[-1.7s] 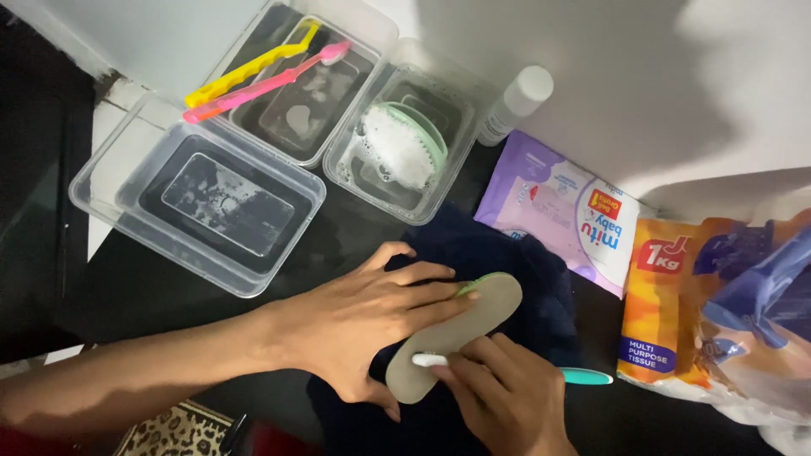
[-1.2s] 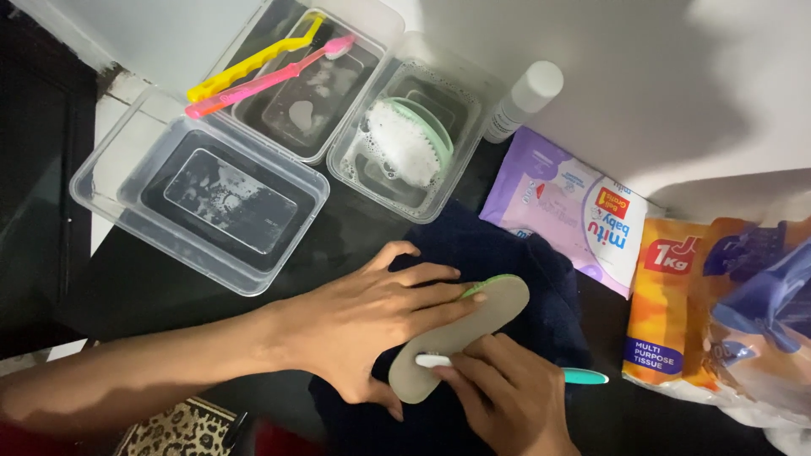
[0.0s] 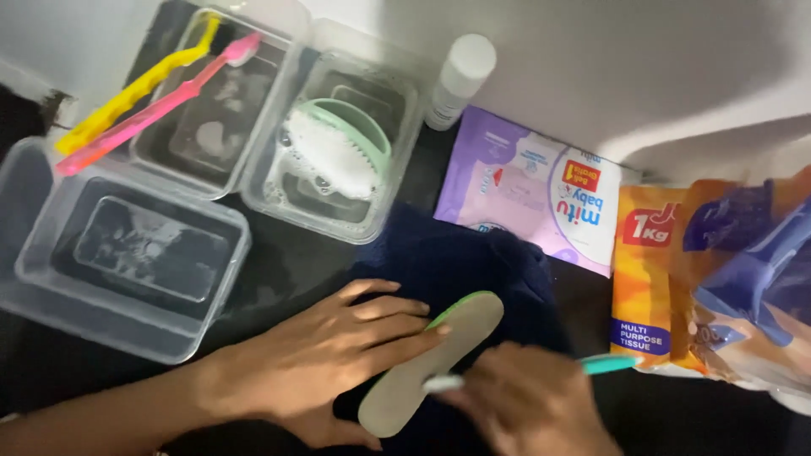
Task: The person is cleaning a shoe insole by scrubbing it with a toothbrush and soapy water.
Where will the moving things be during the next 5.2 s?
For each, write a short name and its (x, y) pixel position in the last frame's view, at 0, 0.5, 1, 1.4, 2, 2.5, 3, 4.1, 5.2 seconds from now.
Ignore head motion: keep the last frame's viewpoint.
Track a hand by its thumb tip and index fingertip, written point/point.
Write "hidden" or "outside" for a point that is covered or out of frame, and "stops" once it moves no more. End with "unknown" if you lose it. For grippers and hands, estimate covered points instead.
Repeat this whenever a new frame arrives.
teal and white toothbrush: (594, 366) (610, 357) (578, 388) (620, 366) (545, 393) (547, 388) (557, 392) (643, 365) (561, 388)
beige insole with green edge: (428, 364) (430, 356) (437, 355) (434, 353) (439, 352) (436, 354) (434, 353) (437, 356) (406, 358)
left hand: (383, 454)/(445, 334) (394, 437)/(443, 332) (400, 433)/(445, 333) (400, 439)/(444, 327) (404, 435)/(447, 329) (406, 437)/(444, 330) (401, 438)/(442, 330) (383, 448)/(443, 328) (408, 365)/(423, 325)
right hand: (438, 392)/(467, 388) (452, 377)/(489, 379) (426, 424)/(482, 422) (456, 371)/(495, 380) (401, 422)/(438, 434) (404, 421)/(448, 438) (416, 430)/(461, 423) (480, 351)/(505, 357) (424, 380)/(417, 388)

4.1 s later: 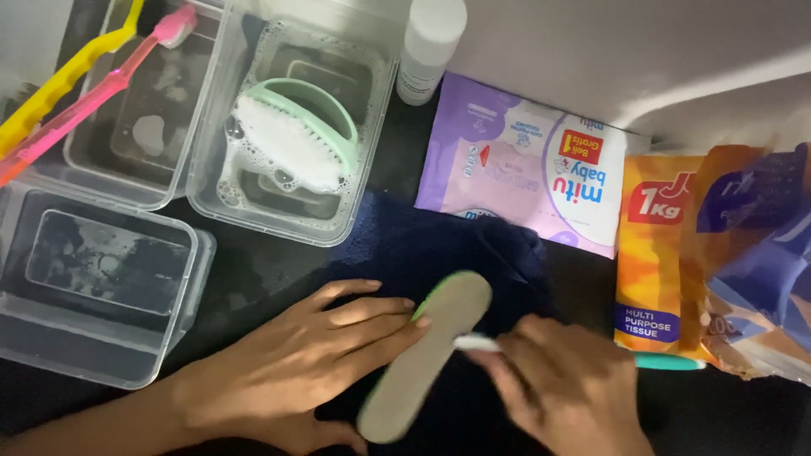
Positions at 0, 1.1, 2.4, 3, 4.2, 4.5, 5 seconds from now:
teal and white toothbrush: (648, 361) (556, 388) (622, 368) (594, 370) (621, 379) (618, 384) (605, 371)
beige insole with green edge: (423, 356) (387, 363) (387, 369) (372, 376) stops
left hand: (371, 453)/(427, 328) (391, 369)/(405, 327) (385, 376)/(406, 355) (389, 379)/(412, 327) (389, 385)/(413, 329) stops
right hand: (470, 349)/(497, 353) (410, 382)/(401, 393) (480, 342)/(457, 328) (432, 360)/(430, 364) (473, 340)/(443, 331) (479, 350)/(442, 328) (489, 341)/(439, 329)

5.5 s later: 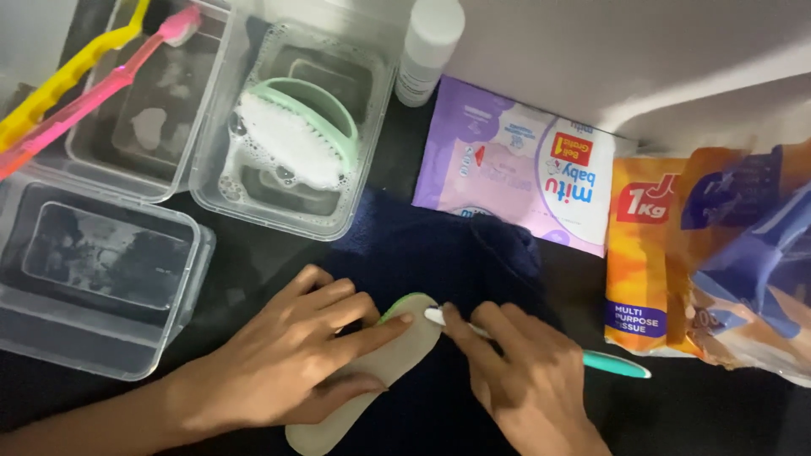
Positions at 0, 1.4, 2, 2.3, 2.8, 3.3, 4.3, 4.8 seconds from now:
teal and white toothbrush: (597, 361) (580, 365) (579, 358) (543, 376) (569, 360) (584, 357) (575, 366) (505, 402)
beige insole with green edge: (371, 372) (369, 375) (368, 371) (370, 371) (370, 370) (373, 367) (377, 353) (380, 356)
left hand: (386, 383)/(413, 322) (380, 382)/(407, 317) (381, 373)/(405, 314) (385, 370)/(408, 313) (382, 370)/(406, 314) (382, 355)/(409, 315) (383, 340)/(404, 296) (382, 343)/(406, 298)
right hand: (490, 323)/(448, 310) (439, 369)/(414, 361) (448, 360)/(419, 353) (405, 384)/(393, 380) (421, 371)/(428, 382) (442, 359)/(427, 350) (445, 349)/(418, 338) (359, 408)/(402, 440)

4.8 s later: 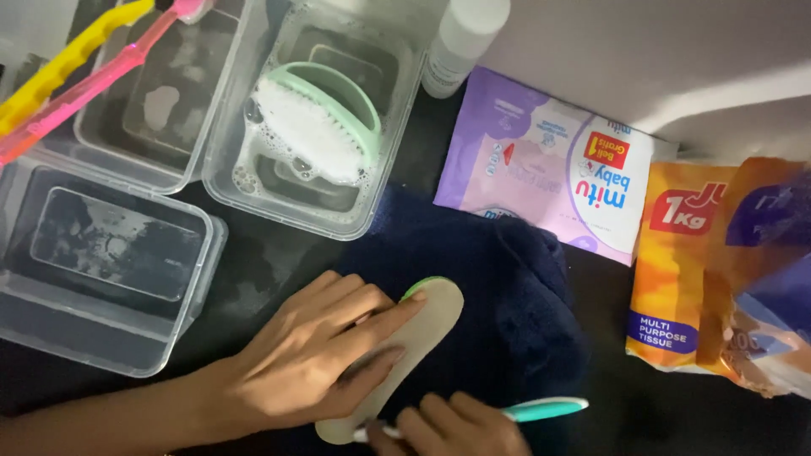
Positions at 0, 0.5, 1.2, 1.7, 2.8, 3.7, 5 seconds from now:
teal and white toothbrush: (522, 413) (584, 406) (584, 408) (597, 388) (637, 387) (610, 389) (575, 389)
beige insole with green edge: (397, 360) (394, 353) (391, 347) (429, 326) (434, 322) (437, 325) (442, 330)
left hand: (398, 346)/(426, 302) (393, 341)/(421, 291) (389, 343)/(416, 293) (406, 414)/(424, 293) (411, 416)/(428, 284) (408, 406)/(434, 293) (410, 412)/(437, 300)
right hand: (370, 409)/(413, 444) (449, 378)/(417, 355) (429, 364)/(425, 372) (458, 366)/(434, 350) (476, 354)/(458, 338) (442, 365)/(445, 354) (435, 382)/(413, 367)

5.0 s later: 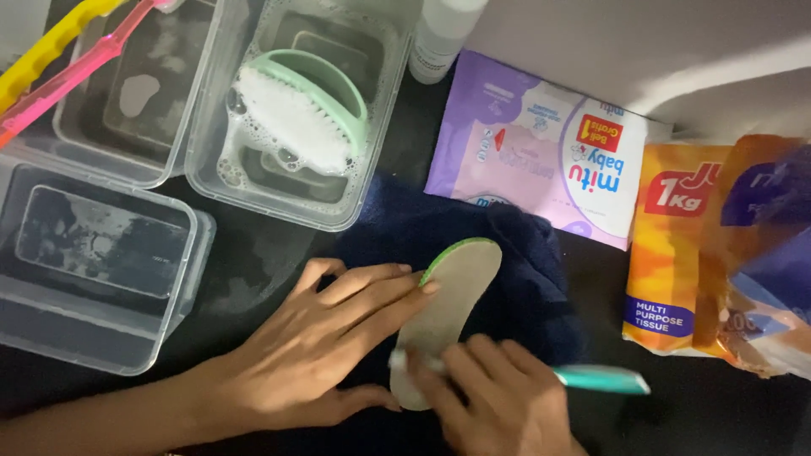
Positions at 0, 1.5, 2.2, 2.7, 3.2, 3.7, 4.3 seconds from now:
teal and white toothbrush: (573, 376) (576, 372) (576, 386) (596, 393) (635, 398) (607, 398) (598, 396)
right hand: (433, 374)/(410, 359) (430, 399)/(425, 401) (433, 397)/(421, 393) (453, 401)/(432, 397) (494, 398)/(459, 387) (463, 418)/(442, 407) (452, 420)/(437, 413)

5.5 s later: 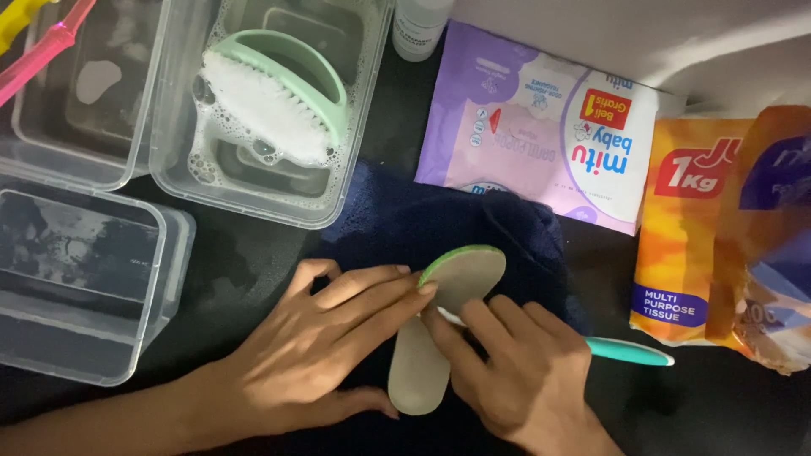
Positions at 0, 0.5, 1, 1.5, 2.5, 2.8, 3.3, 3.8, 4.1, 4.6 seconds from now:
teal and white toothbrush: (603, 348) (589, 365) (574, 386) (621, 399) (647, 363) (638, 382) (642, 370) (616, 387) (612, 388) (633, 389)
left hand: (412, 413)/(430, 291) (426, 433)/(423, 278) (418, 428)/(426, 281) (428, 424)/(426, 281) (428, 422)/(428, 279) (428, 424)/(429, 282) (423, 423)/(430, 281) stops
right hand: (445, 332)/(423, 306) (436, 359)/(412, 329) (421, 400)/(410, 391) (468, 408)/(448, 395) (509, 366)/(465, 336) (487, 393)/(455, 372) (494, 349)/(458, 314) (474, 405)/(440, 374) (454, 424)/(438, 398) (483, 372)/(455, 333)

